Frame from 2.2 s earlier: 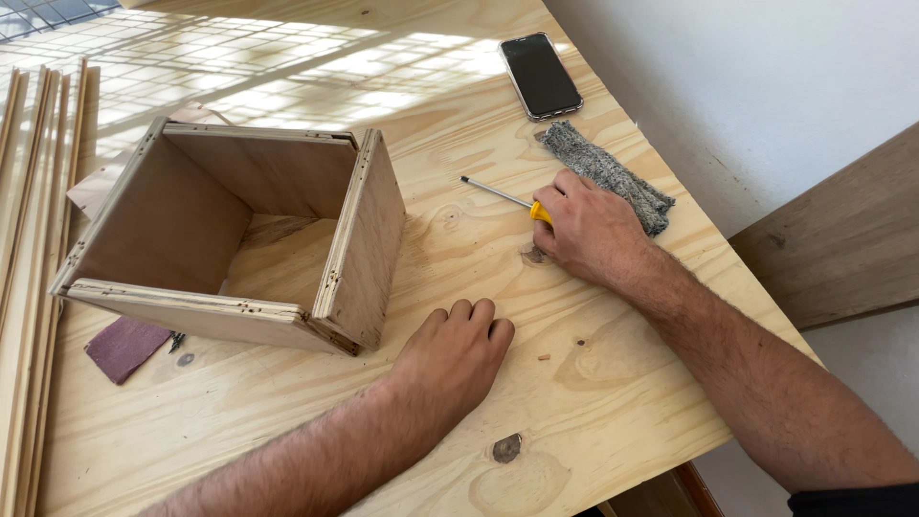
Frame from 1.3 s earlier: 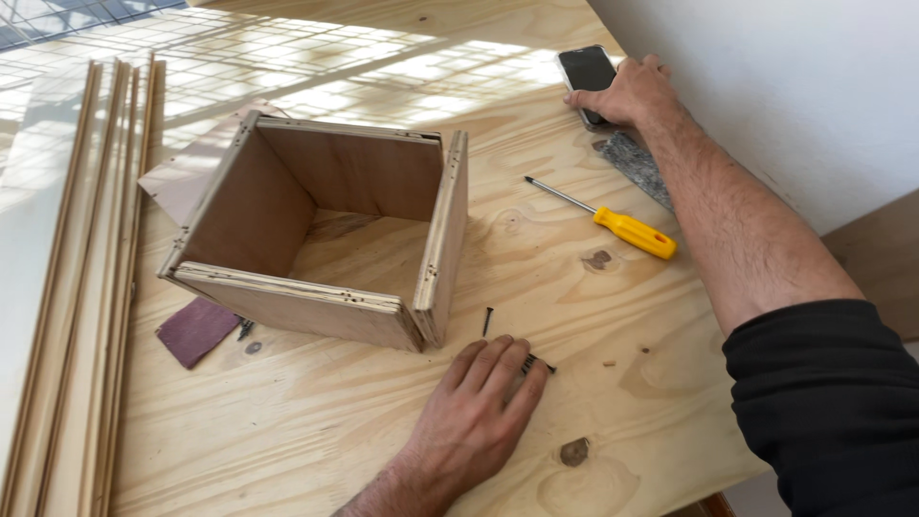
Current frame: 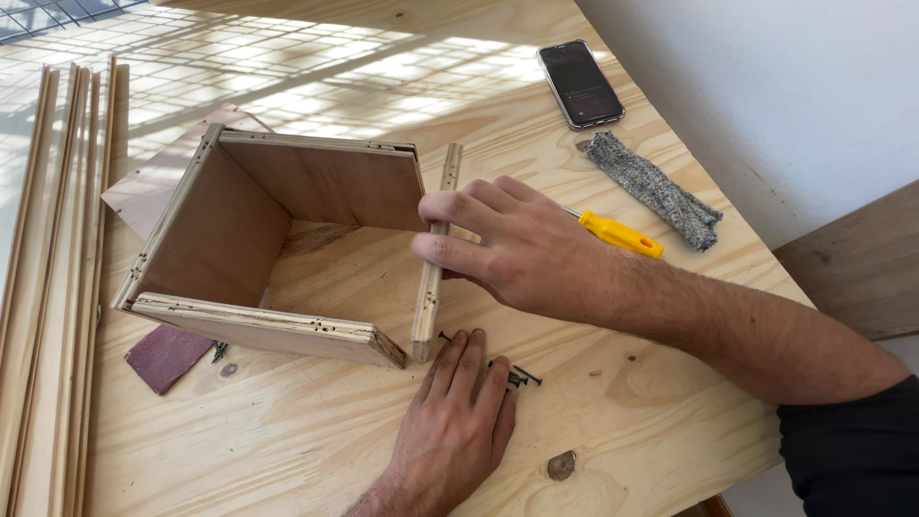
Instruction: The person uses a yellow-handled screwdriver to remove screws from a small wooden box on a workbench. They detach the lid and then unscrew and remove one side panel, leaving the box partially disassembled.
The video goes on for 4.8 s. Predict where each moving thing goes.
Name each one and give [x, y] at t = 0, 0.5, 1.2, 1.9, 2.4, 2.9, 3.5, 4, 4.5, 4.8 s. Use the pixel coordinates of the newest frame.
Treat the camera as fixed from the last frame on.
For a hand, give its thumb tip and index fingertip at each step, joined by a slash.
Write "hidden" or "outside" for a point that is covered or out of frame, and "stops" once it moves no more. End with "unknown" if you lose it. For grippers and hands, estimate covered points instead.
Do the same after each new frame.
small wooden box: [280, 244] [280, 244] [280, 244] [280, 244] [280, 244] [280, 244] [277, 246] [296, 250] [316, 248] [314, 244]
plywood panel with corner holes: [437, 247] [525, 95] [457, 117] [462, 126] stops
plywood side panel: [266, 329] [266, 329] [266, 329] [266, 329] [266, 329] [266, 329] [240, 357] [226, 332] [372, 309] [340, 321]
bunch of black screws: [520, 378] [520, 378] [520, 378] [516, 379] [484, 396] [452, 414] stops
left hand: [514, 394]/[505, 360] [514, 396]/[505, 363] [512, 394]/[501, 363] [512, 393]/[498, 349] [486, 432]/[499, 408] [395, 348]/[331, 287] [303, 376]/[289, 340] [237, 397]/[198, 320] [162, 267]/[151, 226] [185, 212]/[196, 170]
right hand: [441, 259]/[408, 237] [592, 69]/[573, 50] [498, 134]/[496, 116] [562, 223]/[568, 194] [590, 243]/[586, 214] [588, 239]/[583, 213] [589, 240]/[586, 214] [590, 240]/[587, 215] [598, 235]/[595, 215] [605, 225]/[590, 202]

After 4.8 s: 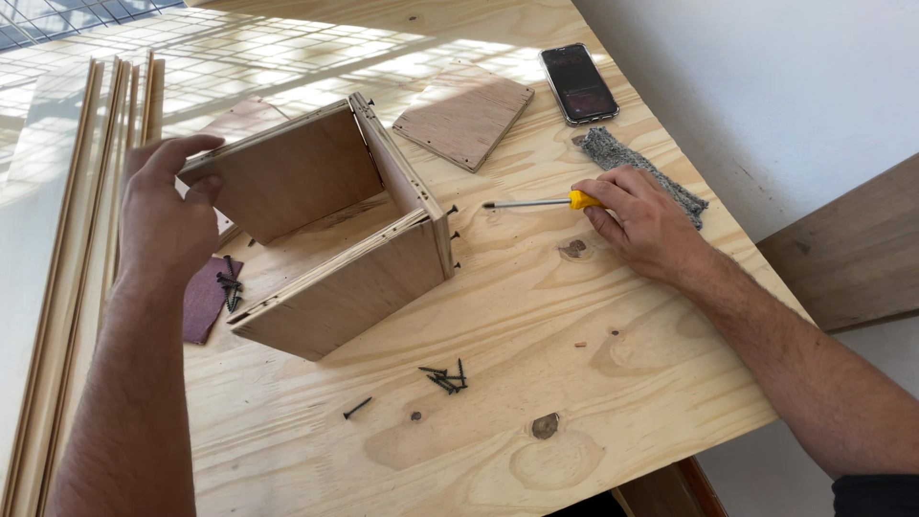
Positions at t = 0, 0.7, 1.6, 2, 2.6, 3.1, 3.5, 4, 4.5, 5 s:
small wooden box: [327, 223] [341, 207] stops
plywood side panel: [347, 292] [320, 292] stops
black screw: [452, 210] [452, 210] [458, 261] [460, 261] [463, 261] stops
left hand: [217, 182]/[227, 145] [445, 273]/[444, 235] stops
right hand: [594, 210]/[582, 189] [587, 222]/[584, 195] [614, 222]/[629, 169] [635, 203]/[625, 187] [649, 207]/[640, 190] [640, 214]/[636, 182] [645, 209]/[636, 180] [643, 213]/[643, 184] [646, 212]/[643, 181] [658, 194]/[641, 168]

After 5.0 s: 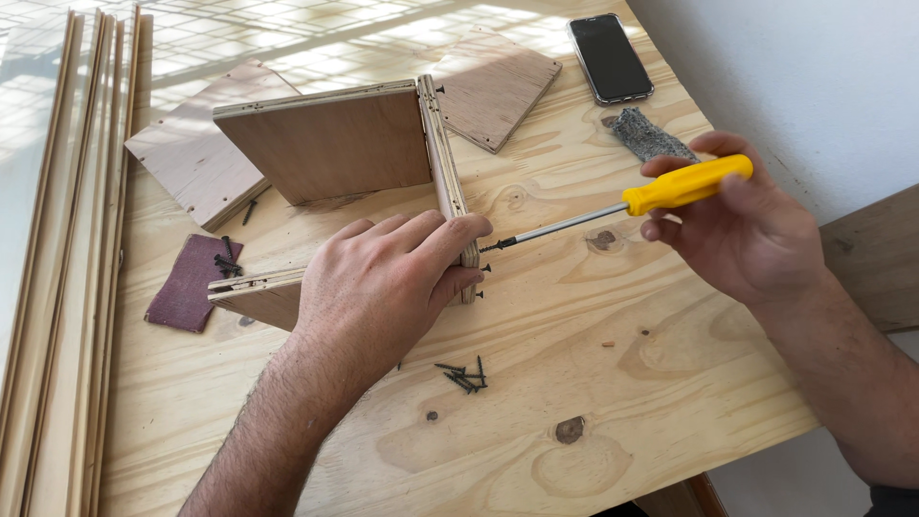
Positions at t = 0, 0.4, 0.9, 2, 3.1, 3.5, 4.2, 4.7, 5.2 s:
yellow-handled screwdriver: [629, 204] [625, 206] [627, 210] [615, 218] [605, 213] [590, 238] stops
small wooden box: [347, 191] [347, 191] [347, 191] [339, 192] [335, 205] stops
black screw: [485, 269] [485, 269] [485, 269] [485, 269] [485, 269] [485, 269] [475, 276] stops
left hand: [477, 271]/[474, 232] [478, 272]/[474, 232] [479, 273]/[473, 233] [478, 250]/[461, 265] [479, 368]/[479, 373] [461, 401]/[455, 397] [464, 402]/[457, 384] [467, 401]/[462, 381] [467, 407]/[465, 380]
right hand: [714, 187]/[696, 157] [737, 167]/[696, 146] [765, 166]/[683, 159] [679, 212]/[664, 186] [629, 217]/[638, 191] [612, 249]/[612, 222] [609, 253]/[603, 221] [612, 240]/[625, 221] [611, 246]/[613, 220]

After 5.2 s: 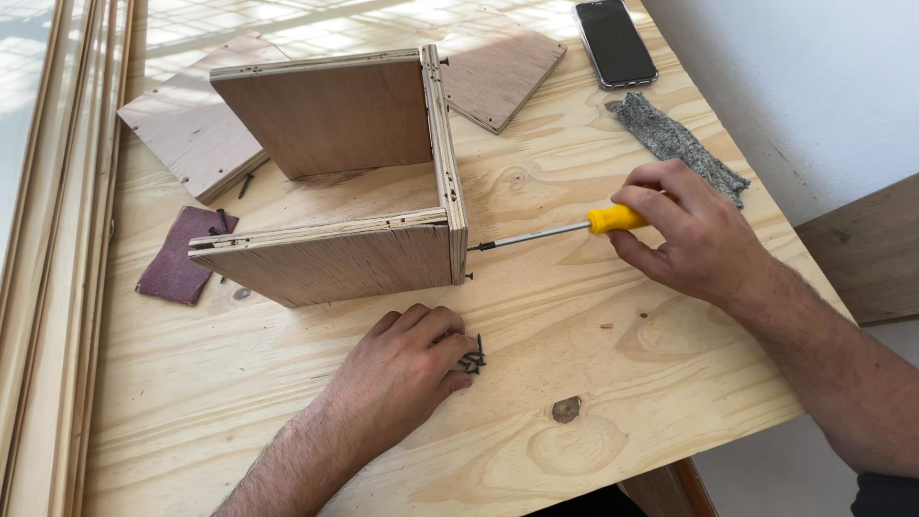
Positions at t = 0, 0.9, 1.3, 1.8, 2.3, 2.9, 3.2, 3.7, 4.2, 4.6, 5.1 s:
yellow-handled screwdriver: [593, 223] [593, 220] [578, 244] [577, 245] [575, 245] [572, 251] [562, 261] [562, 263] [555, 277] [549, 277] [553, 262]
small wooden box: [337, 175] [332, 176] [332, 175] [332, 175] [332, 176] [319, 174] [319, 174] [319, 174] [319, 174] [319, 174] [321, 154]
plywood side panel: [330, 260] [330, 260] [330, 260] [330, 260] [330, 260] [330, 260] [330, 260] [330, 260] [330, 260] [330, 260] [299, 242]
black screw: [470, 276] [470, 276] [470, 276] [470, 276] [470, 276] [470, 276] [470, 276] [454, 282] [446, 282] [440, 285] [450, 268]
left hand: [465, 382]/[463, 355] [489, 277]/[480, 221] [477, 246]/[485, 269] [475, 239]/[482, 258] [482, 242]/[486, 255] [500, 344]/[507, 351] [461, 366]/[483, 350] [461, 364]/[476, 352] [467, 361]/[476, 351] [434, 270]/[399, 190] [453, 222]/[445, 192]
right hand: [614, 225]/[617, 198] [603, 229]/[623, 204] [590, 257]/[602, 227] [590, 259]/[602, 229] [590, 258]/[600, 230] [587, 265]/[586, 239] [577, 274]/[566, 249] [576, 275]/[565, 251] [570, 287]/[569, 268] [560, 287]/[561, 271] [555, 274]/[561, 247]

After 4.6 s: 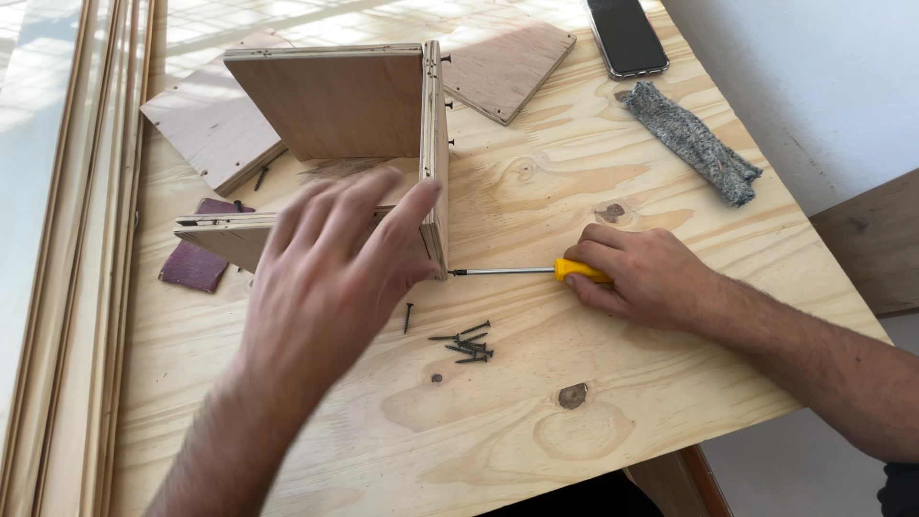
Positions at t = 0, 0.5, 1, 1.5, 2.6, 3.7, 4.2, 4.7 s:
yellow-handled screwdriver: [560, 269] [563, 253] [565, 254] [566, 251] [568, 246] stops
plywood side panel: [294, 243] [314, 229] stops
black screw: [451, 271] [458, 257] stops
left hand: [446, 257]/[411, 179] [465, 211]/[456, 181] stops
right hand: [570, 278]/[572, 263] [566, 265]/[572, 239] [564, 264]/[581, 248] [563, 252]/[583, 241] [579, 239]/[587, 236] [580, 234]/[586, 235] [575, 244]/[579, 231] [572, 243]/[584, 230]

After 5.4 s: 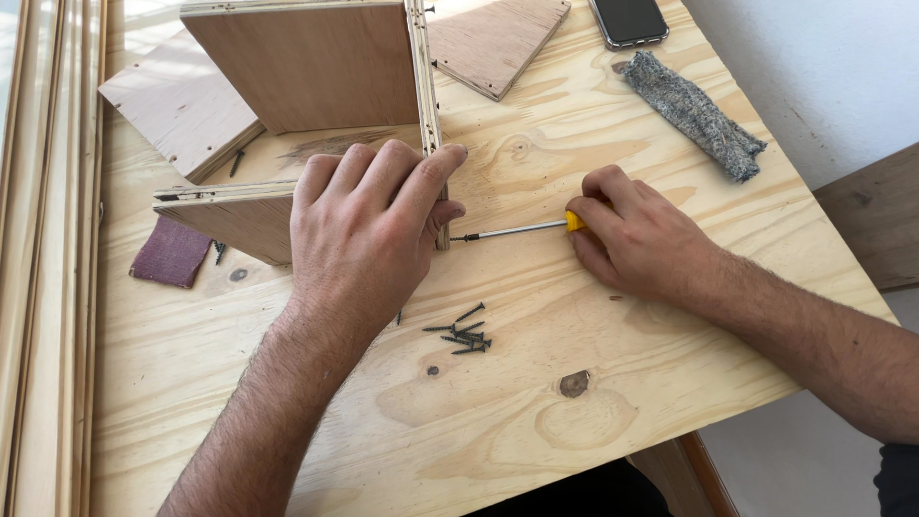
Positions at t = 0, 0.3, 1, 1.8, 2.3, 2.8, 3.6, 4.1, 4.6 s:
small wooden box: [314, 128] [313, 129] [313, 128] [304, 128] [339, 102] stops
plywood side panel: [294, 220] [292, 220] [333, 191] stops
black screw: [458, 238] [459, 238] hidden hidden hidden hidden hidden [444, 293] [444, 293]
left hand: [462, 195]/[455, 155] [459, 197]/[455, 155] [488, 255]/[491, 219] [469, 253]/[465, 243] [471, 248]/[467, 244] [466, 251]/[462, 248] [485, 278]/[489, 273] [395, 291]/[390, 295] [376, 215]/[272, 180]
right hand: [579, 232]/[574, 209] [569, 234]/[565, 200] [559, 235]/[575, 214] [571, 233]/[577, 206] stops

